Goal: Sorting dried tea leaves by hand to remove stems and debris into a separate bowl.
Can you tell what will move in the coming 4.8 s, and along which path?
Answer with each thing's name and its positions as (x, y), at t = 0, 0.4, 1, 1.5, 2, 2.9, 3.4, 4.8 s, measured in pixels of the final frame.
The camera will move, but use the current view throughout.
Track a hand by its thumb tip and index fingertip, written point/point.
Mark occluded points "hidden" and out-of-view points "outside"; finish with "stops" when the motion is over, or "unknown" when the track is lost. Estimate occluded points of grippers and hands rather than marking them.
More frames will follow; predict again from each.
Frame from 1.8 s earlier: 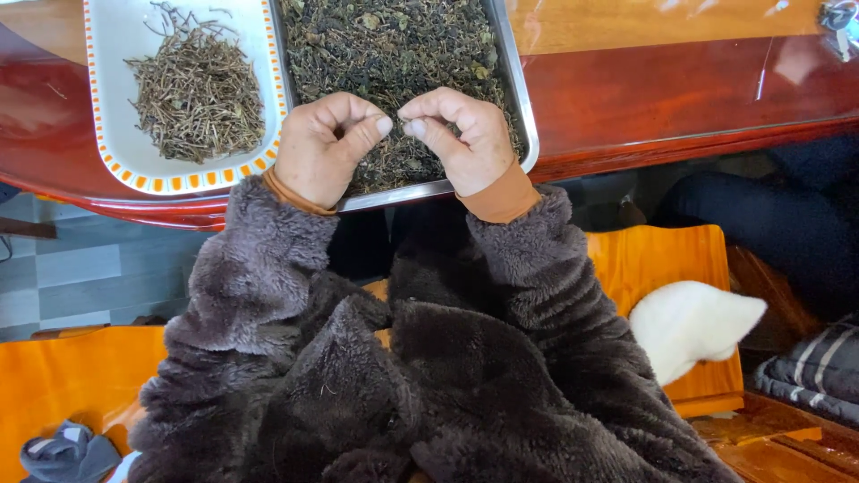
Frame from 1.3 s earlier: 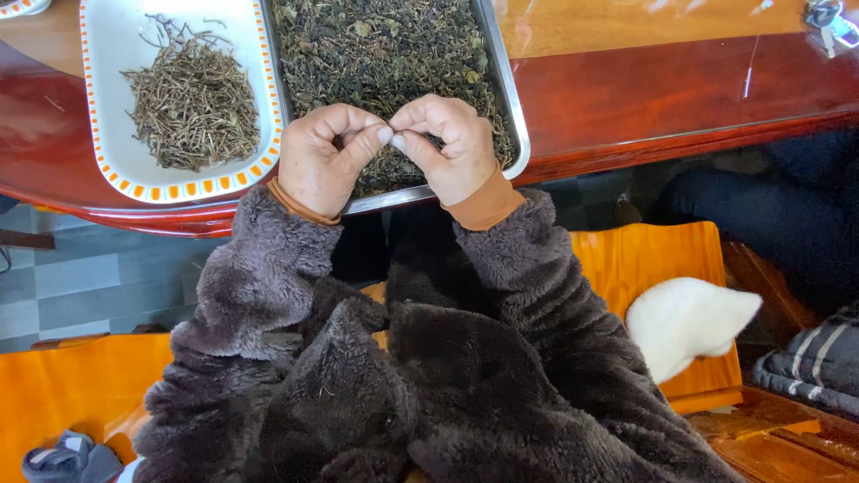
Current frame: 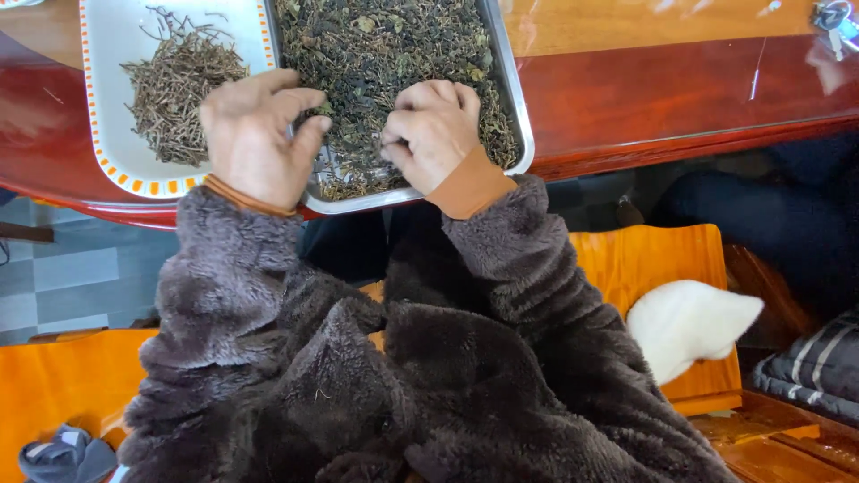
left hand: (327, 114)/(318, 93) (368, 140)/(369, 137) (371, 122)/(374, 112) (403, 141)/(398, 123) (417, 153)/(404, 144) (390, 135)/(386, 125) (372, 112)/(376, 105) (362, 111)/(363, 89)
right hand: (379, 152)/(390, 145) (405, 117)/(401, 123) (409, 116)/(400, 111) (435, 107)/(421, 100) (453, 118)/(443, 118) (427, 121)/(427, 120) (415, 113)/(412, 114) (412, 101)/(408, 105)

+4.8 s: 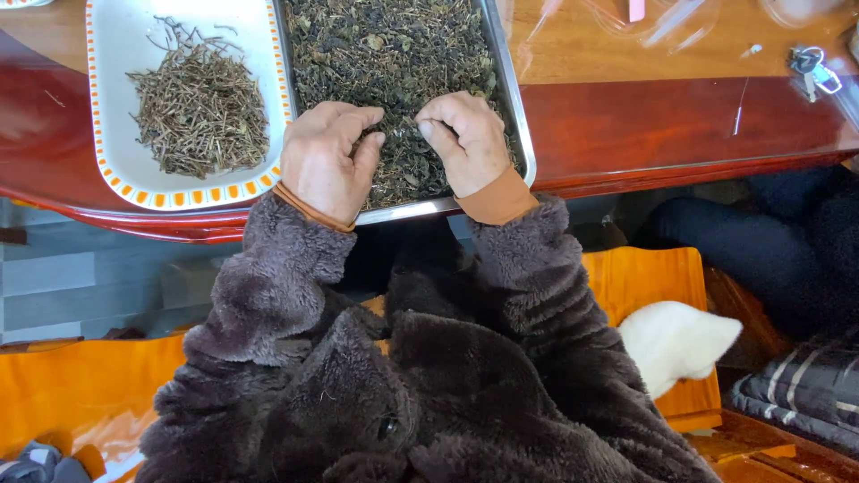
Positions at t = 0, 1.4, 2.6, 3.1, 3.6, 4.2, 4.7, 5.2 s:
left hand: (376, 131)/(378, 110) (393, 148)/(385, 154) (363, 130)/(371, 120) (357, 137)/(368, 133) (368, 143)/(378, 132) (370, 151)/(377, 144) (377, 160)/(375, 162) (355, 126)/(357, 138)
right hand: (424, 122)/(419, 126) (428, 125)/(430, 114) (378, 188)/(397, 162) (412, 147)/(409, 149) (410, 136)/(405, 145) (416, 130)/(413, 140) (414, 132)/(412, 133) (426, 126)/(422, 127)

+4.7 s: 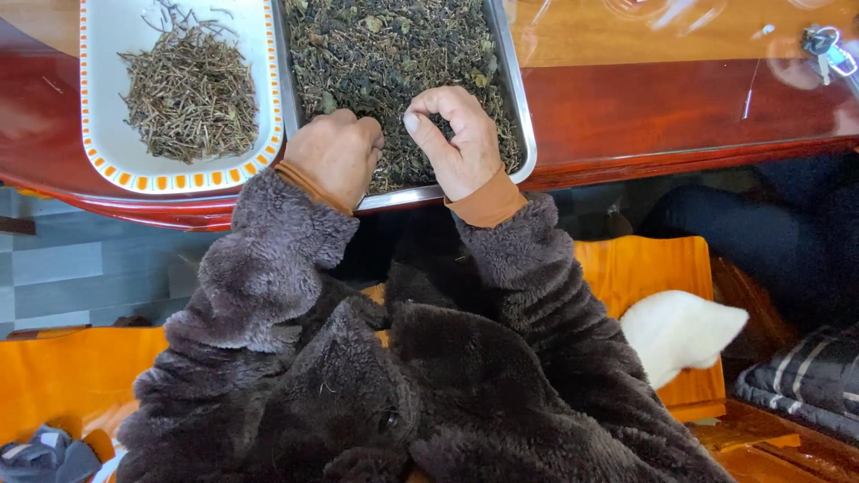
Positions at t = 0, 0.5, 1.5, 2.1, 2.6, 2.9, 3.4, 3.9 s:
left hand: (376, 146)/(374, 147) (351, 110)/(354, 122) (376, 153)/(374, 148) (377, 130)/(377, 133) (380, 136)/(378, 137) (378, 136)/(385, 130) (381, 150)/(387, 126) (383, 143)/(387, 141)
right hand: (412, 115)/(410, 117) (423, 109)/(420, 110) (464, 109)/(466, 114) (398, 133)/(394, 121) (391, 128)/(386, 121) (385, 129)/(385, 140) (396, 128)/(399, 146) (385, 134)/(394, 151)

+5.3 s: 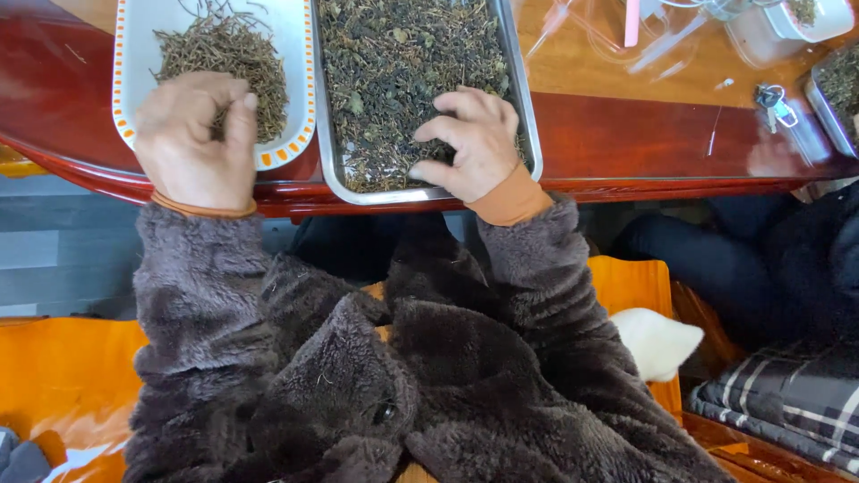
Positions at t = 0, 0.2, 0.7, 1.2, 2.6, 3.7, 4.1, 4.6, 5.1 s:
left hand: (242, 82)/(246, 102) (302, 124)/(304, 133) (273, 132)/(275, 136) (272, 128)/(274, 128) (422, 136)/(430, 112) (404, 133)/(396, 140) (402, 134)/(395, 136) (397, 127)/(395, 138) (408, 123)/(402, 127)
right hand: (410, 168)/(418, 144) (399, 173)/(413, 149) (366, 170)/(360, 157) (445, 118)/(451, 123) (517, 118)/(500, 106) (462, 120)/(457, 123) (432, 135)/(442, 122) (465, 98)/(458, 106) (451, 104)/(447, 107)

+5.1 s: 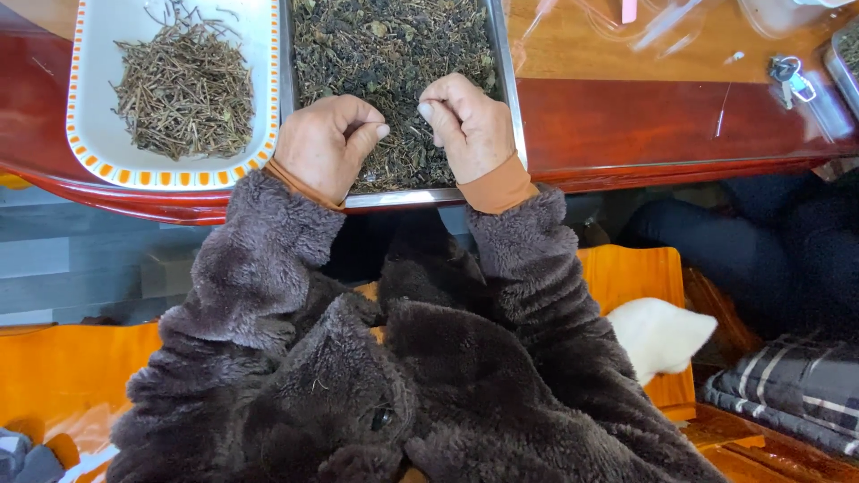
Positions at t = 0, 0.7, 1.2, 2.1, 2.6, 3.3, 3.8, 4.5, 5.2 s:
short tea stem: hidden (400, 125) (385, 108) hidden hidden hidden hidden hidden hidden
pale tea stem: hidden hidden hidden hidden (421, 128) (396, 138) (398, 141) (381, 139) hidden
left hand: (385, 124)/(379, 128) (396, 136)/(395, 110) (375, 107)/(379, 99) (392, 146)/(385, 133) (377, 142)/(377, 141) (386, 151)/(389, 131) (386, 157)/(390, 132) (376, 143)/(363, 157) (378, 142)/(385, 135)
right hand: (427, 103)/(424, 106) (412, 116)/(398, 80) (424, 112)/(410, 81) (434, 123)/(430, 103) (432, 128)/(430, 109) (407, 137)/(405, 142) (408, 140)/(408, 142) (453, 136)/(451, 135) (428, 113)/(433, 124)

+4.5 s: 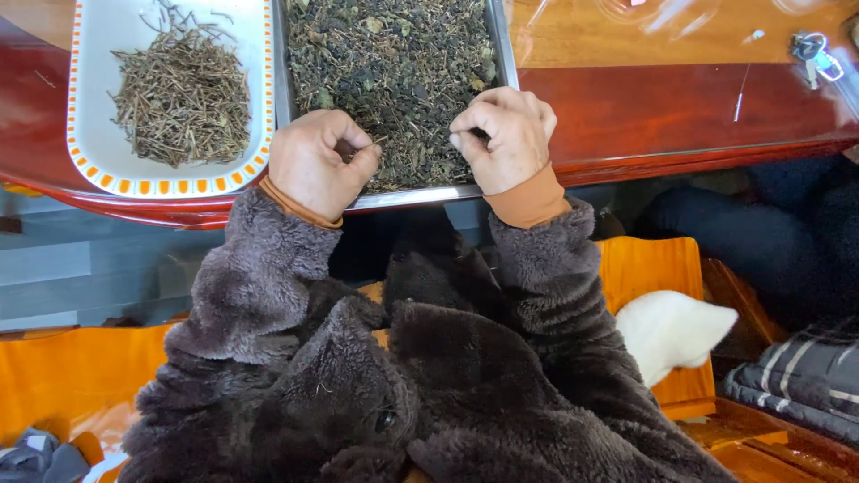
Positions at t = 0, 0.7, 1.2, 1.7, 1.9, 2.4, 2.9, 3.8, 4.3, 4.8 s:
left hand: (375, 144)/(362, 158) (377, 143)/(383, 136) (389, 149)/(380, 151) (378, 146)/(378, 136) (385, 146)/(387, 132) (376, 132)/(372, 142) (386, 141)/(376, 142) (376, 135)/(367, 129) (193, 105)/(153, 64) (394, 140)/(385, 137)
right hand: (455, 133)/(452, 132) (428, 111)/(433, 121) (442, 128)/(439, 134) (436, 116)/(429, 120) (416, 126)/(407, 125) (443, 82)/(452, 92) (409, 146)/(410, 140) (397, 162)/(391, 163) (393, 151)/(392, 158) (396, 139)/(394, 136)

